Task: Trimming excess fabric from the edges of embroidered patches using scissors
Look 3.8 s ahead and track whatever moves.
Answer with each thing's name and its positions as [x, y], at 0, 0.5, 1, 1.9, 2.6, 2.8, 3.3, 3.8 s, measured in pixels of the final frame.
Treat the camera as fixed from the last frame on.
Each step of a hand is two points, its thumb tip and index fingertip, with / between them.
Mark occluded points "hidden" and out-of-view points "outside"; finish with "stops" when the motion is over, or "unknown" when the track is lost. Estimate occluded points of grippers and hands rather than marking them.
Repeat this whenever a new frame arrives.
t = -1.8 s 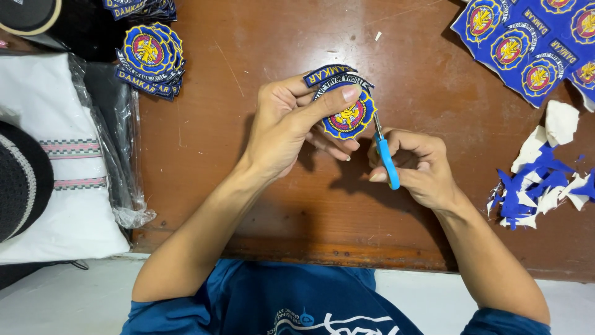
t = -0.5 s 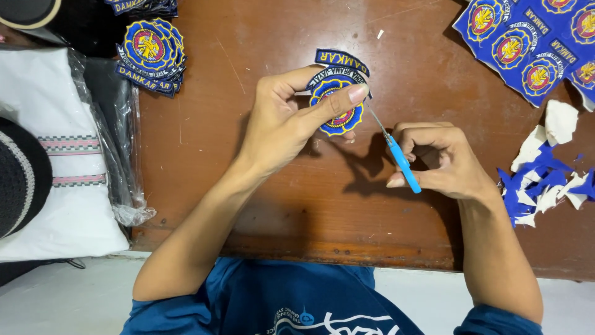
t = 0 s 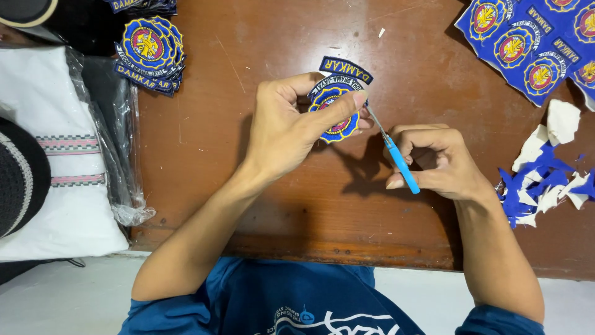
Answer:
blue-handled scissors: [392, 149] [391, 149] [389, 148] [391, 149] [407, 122] [406, 111] [407, 120] [402, 127]
left hand: [361, 99]/[359, 96] [359, 101]/[358, 99] [358, 99]/[357, 100] [360, 97]/[359, 97] [347, 80]/[361, 83] [348, 84]/[359, 87] [352, 90]/[356, 81] [350, 91]/[353, 86]
right hand: [387, 186]/[413, 174] [385, 187]/[412, 177] [383, 186]/[412, 177] [387, 189]/[411, 180] [389, 157]/[411, 163] [393, 136]/[420, 130] [393, 151]/[407, 149] [392, 165]/[414, 158]

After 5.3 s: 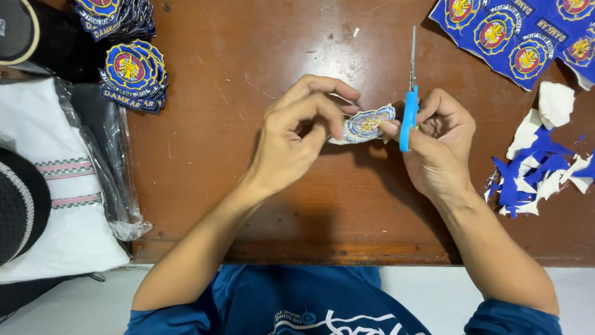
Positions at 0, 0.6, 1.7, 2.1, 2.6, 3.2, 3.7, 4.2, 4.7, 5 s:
embroidered DAMKAR patch: [365, 125] [361, 113] [369, 130] [362, 119] [344, 98] [342, 96] [340, 100] [345, 104] stops
blue-handled scissors: [412, 96] [416, 95] [396, 103] [425, 89] [361, 145] [360, 140] stops
left hand: [322, 124]/[338, 137] [347, 118]/[337, 91] [356, 129]/[355, 122] [337, 114]/[338, 114] [317, 95]/[318, 96] [315, 94]/[316, 94] [321, 101]/[319, 94] [325, 94]/[323, 86] [327, 96]/[325, 90] [324, 91]/[321, 87]
right hand: [385, 127]/[421, 128] [383, 120]/[419, 125] [375, 129]/[413, 136] [389, 115]/[414, 122] [371, 170]/[373, 187] [372, 160]/[373, 181] [378, 166]/[374, 186] [389, 156]/[376, 190] [394, 149]/[381, 184] [389, 155]/[380, 190]

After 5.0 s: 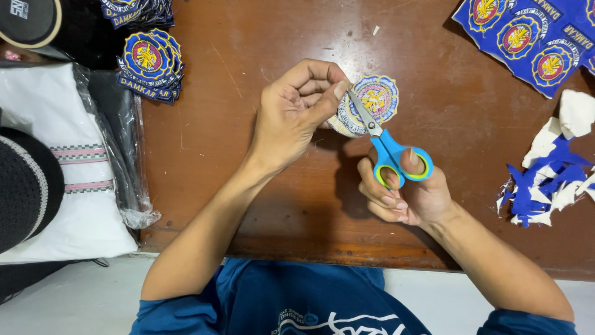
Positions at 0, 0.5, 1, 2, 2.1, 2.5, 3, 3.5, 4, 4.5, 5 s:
embroidered DAMKAR patch: [366, 105] [384, 91] [400, 102] [372, 94] [369, 89] [372, 88] [369, 83] [369, 84] [367, 80] [367, 80] [392, 120]
blue-handled scissors: [381, 139] [406, 127] [452, 90] [426, 107] [413, 126] [388, 142] [385, 135] [378, 137] [379, 136] [381, 135] [428, 102]
left hand: [344, 89]/[341, 84] [357, 106]/[360, 100] [361, 114]/[363, 111] [360, 108]/[357, 83] [356, 104]/[354, 76] [354, 102]/[356, 77] [353, 101]/[353, 73] [353, 102]/[351, 67] [352, 97]/[348, 67] [353, 98]/[348, 71] [382, 127]/[385, 109]
right hand: [408, 157]/[396, 191] [436, 154]/[411, 182] [419, 107]/[450, 135] [405, 136]/[421, 148] [409, 163]/[396, 154] [403, 175]/[393, 186] [410, 160]/[388, 186] [389, 172]/[363, 161] [395, 166]/[381, 179] [398, 168]/[381, 179] [398, 125]/[434, 144]

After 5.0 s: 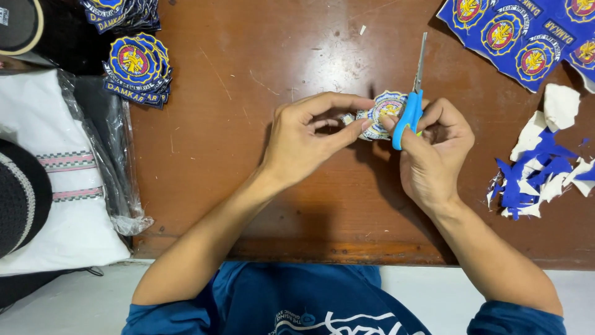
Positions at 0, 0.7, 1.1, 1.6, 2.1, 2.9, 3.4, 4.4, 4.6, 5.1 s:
embroidered DAMKAR patch: [379, 116] [374, 120] [360, 100] [353, 88] [353, 88] [353, 89] [355, 93] [369, 115] [377, 107] [377, 109]
blue-handled scissors: [414, 98] [404, 105] [401, 124] [370, 134] [369, 132] [373, 132] [369, 131] [403, 97] [417, 91] [418, 93]
left hand: [369, 123]/[371, 105] [356, 122]/[357, 116] [333, 103]/[336, 97] [327, 91]/[330, 87] [330, 92]/[330, 88] [335, 93]/[332, 84] [337, 97]/[336, 87] [349, 106]/[352, 98] [324, 83]/[327, 79] [335, 118]/[345, 103]
right hand: [386, 121]/[422, 139] [378, 126]/[411, 144] [390, 154]/[389, 159] [390, 153]/[383, 186] [389, 148]/[381, 184] [392, 152]/[385, 184] [395, 140]/[385, 180] [380, 120]/[410, 141] [391, 112]/[422, 136] [390, 115]/[421, 136]

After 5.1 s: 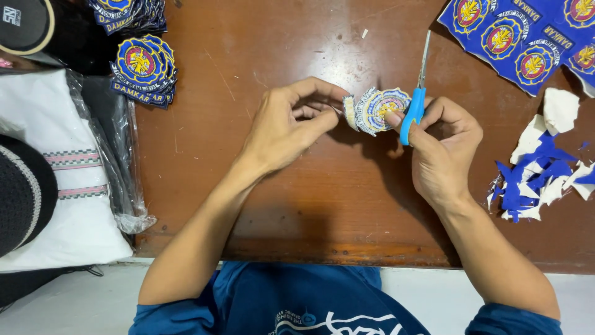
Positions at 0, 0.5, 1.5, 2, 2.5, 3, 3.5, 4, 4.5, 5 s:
embroidered DAMKAR patch: [377, 111] [376, 106] [386, 110] [376, 114] [361, 128] [355, 138] [364, 126] [358, 119] [355, 124] [325, 93]
blue-handled scissors: [418, 95] [427, 88] [422, 91] [420, 95] [404, 104] [411, 101] [410, 104] [402, 108] [409, 102] [388, 125]
left hand: [336, 119]/[346, 104] [353, 118]/[355, 106] [341, 122]/[354, 133] [353, 117]/[353, 109] [359, 114]/[361, 109] [359, 117]/[362, 114] [367, 121]/[364, 112] [361, 121]/[363, 116] [365, 116]/[363, 107] [325, 82]/[331, 71]
right hand: [390, 117]/[421, 137] [399, 106]/[419, 129] [394, 114]/[427, 133] [390, 118]/[423, 138] [378, 128]/[411, 145] [383, 127]/[417, 142] [384, 125]/[417, 144] [378, 129]/[408, 148] [385, 126]/[413, 143] [382, 163]/[394, 159]

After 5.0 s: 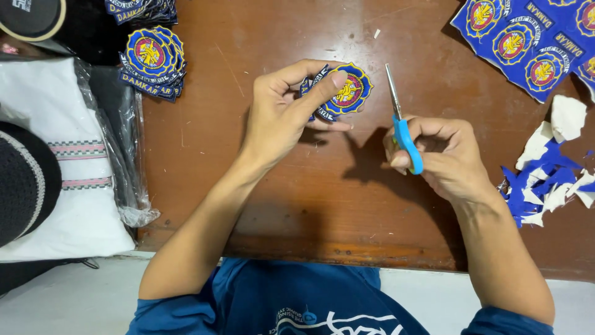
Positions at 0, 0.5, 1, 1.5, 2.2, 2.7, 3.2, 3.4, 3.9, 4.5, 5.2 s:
embroidered DAMKAR patch: [339, 91] [341, 95] [336, 95] [333, 100] [330, 101] [330, 107] [329, 103] [331, 104] [330, 105] [325, 106] [326, 109]
blue-handled scissors: [401, 126] [382, 135] [391, 141] [389, 145] [389, 144] [388, 148] [388, 147] [387, 146] [387, 147] [383, 151] [372, 150]
left hand: [342, 80]/[346, 70] [343, 85]/[347, 68] [343, 86]/[348, 69] [349, 88]/[349, 71] [350, 91]/[349, 77] [349, 94]/[349, 80] [348, 96]/[350, 81] [347, 94]/[349, 79] [347, 92]/[347, 77] [349, 102]/[348, 87] [342, 91]/[340, 80]
right hand: [393, 163]/[405, 160] [368, 169]/[393, 163] [404, 176]/[389, 170] [409, 180]/[396, 186] [411, 176]/[399, 186] [412, 183]/[397, 187] [415, 176]/[400, 188] [412, 177]/[396, 187] [411, 180]/[395, 187] [405, 186]/[392, 188] [389, 186]/[376, 181]

